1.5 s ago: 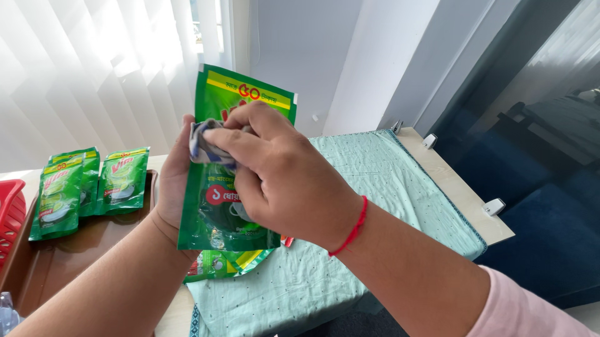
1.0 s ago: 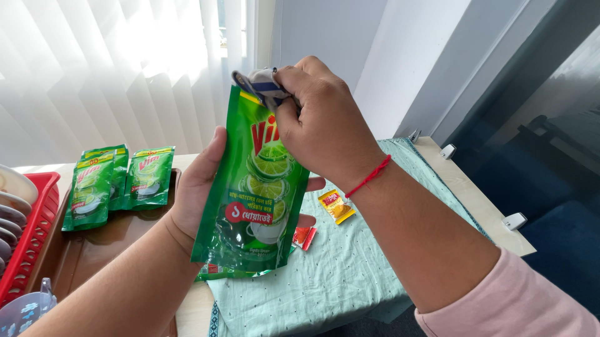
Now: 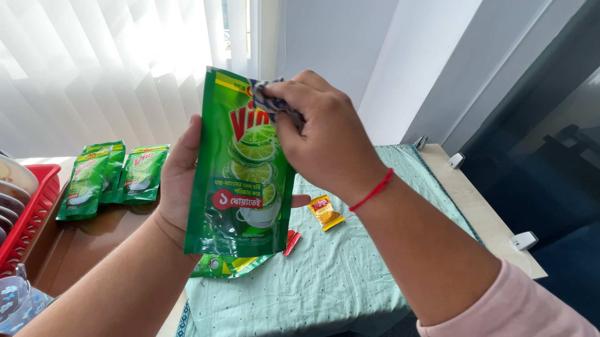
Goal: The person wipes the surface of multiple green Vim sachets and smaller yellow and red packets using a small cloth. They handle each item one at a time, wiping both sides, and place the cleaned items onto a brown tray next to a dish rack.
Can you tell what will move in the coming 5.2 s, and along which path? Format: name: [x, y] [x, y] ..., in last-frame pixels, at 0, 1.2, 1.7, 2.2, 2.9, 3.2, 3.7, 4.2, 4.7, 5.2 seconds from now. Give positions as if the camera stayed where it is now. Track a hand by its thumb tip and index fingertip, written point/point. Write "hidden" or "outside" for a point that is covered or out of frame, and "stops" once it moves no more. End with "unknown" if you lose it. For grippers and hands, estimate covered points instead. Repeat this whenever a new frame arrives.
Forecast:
green Vim sachet: [244, 167] [253, 158] [228, 146] [217, 147] [225, 146] [213, 158] [206, 138] [260, 152] [256, 157] [244, 155]
blue and white striped cloth: [274, 101] [260, 95] [204, 202] [249, 116] [255, 127] [213, 118] [240, 158] [278, 89] [243, 78] [299, 159]
left hand: [193, 108]/[270, 99] [198, 105]/[256, 100] [165, 114]/[240, 102] [153, 96]/[219, 90] [161, 94]/[232, 87] [154, 94]/[234, 93] [128, 84]/[222, 78] [201, 100]/[278, 97] [207, 104]/[275, 102] [198, 111]/[253, 110]
right hand: [280, 110]/[267, 91] [279, 117]/[257, 93] [244, 219]/[213, 204] [271, 136]/[248, 112] [253, 126]/[245, 107] [214, 148]/[197, 132] [277, 174]/[253, 155] [294, 105]/[281, 78] [277, 93]/[250, 68] [302, 170]/[293, 146]

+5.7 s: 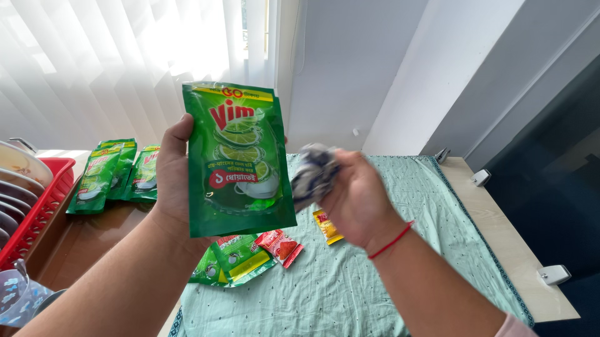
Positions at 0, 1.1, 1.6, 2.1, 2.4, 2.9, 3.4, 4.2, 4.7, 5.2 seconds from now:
green Vim sachet: [238, 159] [230, 147] [263, 189] [283, 190] [271, 176] [213, 159] [168, 154] [43, 211] [63, 157] [25, 207]
blue and white striped cloth: [313, 175] [220, 201] [223, 100] [257, 86] [294, 98] [297, 185] [231, 198] [172, 138] [214, 195] [195, 278]
left hand: [191, 111]/[262, 110] [188, 117]/[258, 119] [227, 140]/[284, 142] [242, 132]/[303, 139] [225, 129]/[289, 133] [170, 115]/[245, 103] [151, 120]/[212, 100] [178, 137]/[222, 133] [150, 129]/[202, 119] [235, 194]/[238, 149]
right hand: [340, 153]/[312, 153] [257, 229]/[219, 208] [243, 121]/[242, 96] [257, 101]/[269, 92] [295, 95]/[296, 84] [297, 179]/[297, 174] [232, 206]/[237, 193] [159, 138]/[159, 130] [228, 193]/[214, 180] [239, 220]/[240, 194]

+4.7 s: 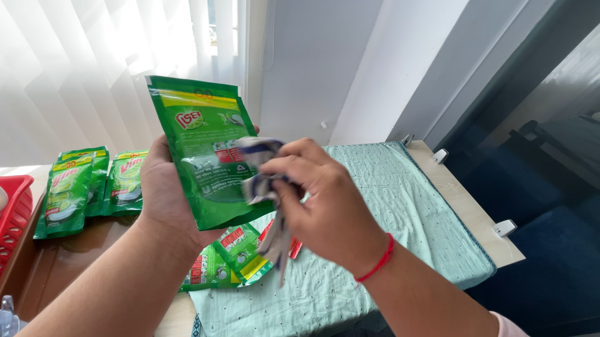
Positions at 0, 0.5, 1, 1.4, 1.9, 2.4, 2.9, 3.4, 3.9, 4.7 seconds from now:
green Vim sachet: [210, 153] [285, 183] [285, 168] [280, 179] [233, 179] [130, 163] [116, 179] [134, 181] stops
blue and white striped cloth: [267, 187] [249, 271] [252, 253] [245, 264] [184, 233] [56, 223] [23, 201] [18, 196] [38, 188] [86, 201]
left hand: [183, 128]/[238, 114] [278, 185]/[262, 143] [251, 188]/[266, 171] [254, 201]/[262, 174] [206, 213]/[198, 204] [66, 204]/[60, 199] [34, 180]/[33, 176] [27, 174]/[29, 173] [45, 169]/[45, 167] [55, 160]/[122, 174]
right hand: [280, 183]/[266, 172] [287, 209]/[274, 186] [295, 180]/[280, 173] [318, 160]/[304, 163] [267, 169]/[261, 163] [167, 156]/[162, 154] [147, 172]/[145, 169] [160, 169]/[161, 171] [161, 175]/[166, 167] [80, 221]/[79, 178]

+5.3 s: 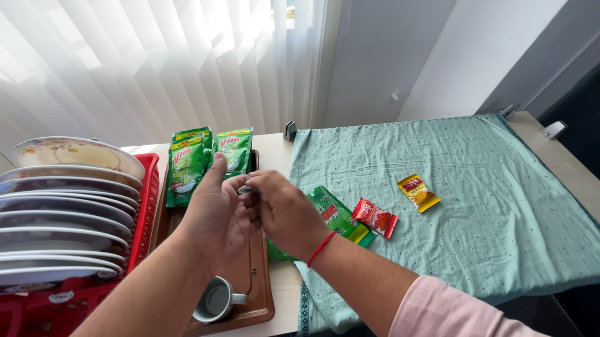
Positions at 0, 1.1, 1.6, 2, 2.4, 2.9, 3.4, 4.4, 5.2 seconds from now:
blue and white striped cloth: [247, 191] hidden [402, 166] [484, 158] [587, 148] [563, 130] [481, 74] [415, 101] [487, 110]
green Vim sachet: [336, 217] [326, 213] [373, 179] [418, 123] [448, 145] [421, 177] [396, 164] [380, 179] [402, 177]
left hand: [217, 155]/[262, 173] [287, 159]/[291, 166] [325, 165]/[322, 171] [362, 173]/[353, 178] [386, 127]/[378, 118] [434, 147]/[477, 162] [408, 100]/[492, 119] [381, 116]/[443, 123] [435, 111]/[480, 107]
right hand: [262, 200]/[250, 185] [358, 239]/[359, 235] [387, 162]/[389, 168] [490, 107]/[482, 108] [551, 96]/[545, 99] [503, 110]/[492, 112] [456, 89]/[466, 69] [433, 116]/[411, 100] [495, 117]/[481, 99]

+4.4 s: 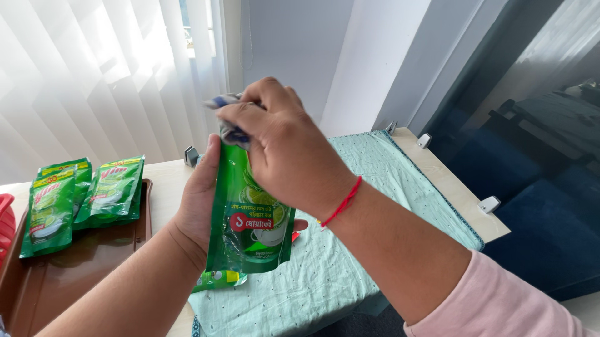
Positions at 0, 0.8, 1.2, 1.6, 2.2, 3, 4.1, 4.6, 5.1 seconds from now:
blue and white striped cloth: [231, 120] [285, 124] [292, 153] [323, 124] [281, 180] [313, 159] [320, 125] [272, 174] [317, 151]
green Vim sachet: [253, 197] [295, 188] [290, 179] [302, 163] [274, 139] [261, 141] [269, 140] [258, 128] [255, 136]
left hand: [209, 135]/[277, 139] [256, 128]/[305, 123] [261, 126]/[292, 122] [255, 107]/[315, 109] [220, 98]/[290, 99] [205, 83]/[273, 82] [199, 88]/[285, 73] [205, 89]/[262, 86] [191, 92]/[273, 75]
right hand: [253, 133]/[224, 119] [295, 130]/[275, 115] [294, 144]/[284, 120] [328, 105]/[320, 96] [297, 203]/[281, 183] [317, 180]/[310, 157] [313, 121]/[312, 103] [293, 194]/[283, 184] [322, 144]/[314, 134]

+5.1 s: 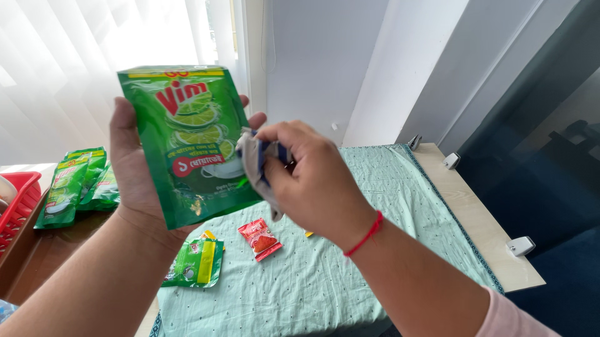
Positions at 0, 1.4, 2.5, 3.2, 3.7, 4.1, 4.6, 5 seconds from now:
blue and white striped cloth: [261, 167] [251, 105] [236, 167] [282, 199] [300, 205] [283, 215] [275, 165] [255, 115]
green Vim sachet: [190, 146] [260, 183] [225, 164] [225, 142] [267, 111] [233, 116] [246, 133] [276, 172]
left hand: [112, 97]/[216, 83] [219, 114]/[294, 131] [143, 95]/[257, 103] [147, 85]/[207, 86] [203, 86]/[244, 70] [180, 89]/[230, 75] [180, 95]/[247, 86] [198, 111]/[276, 105]
right hand: [266, 159]/[260, 148] [254, 82]/[244, 71] [242, 136]/[226, 127] [250, 216]/[257, 162] [327, 158]/[296, 143] [296, 209]/[285, 172] [294, 176]/[288, 154] [273, 114]/[261, 106]

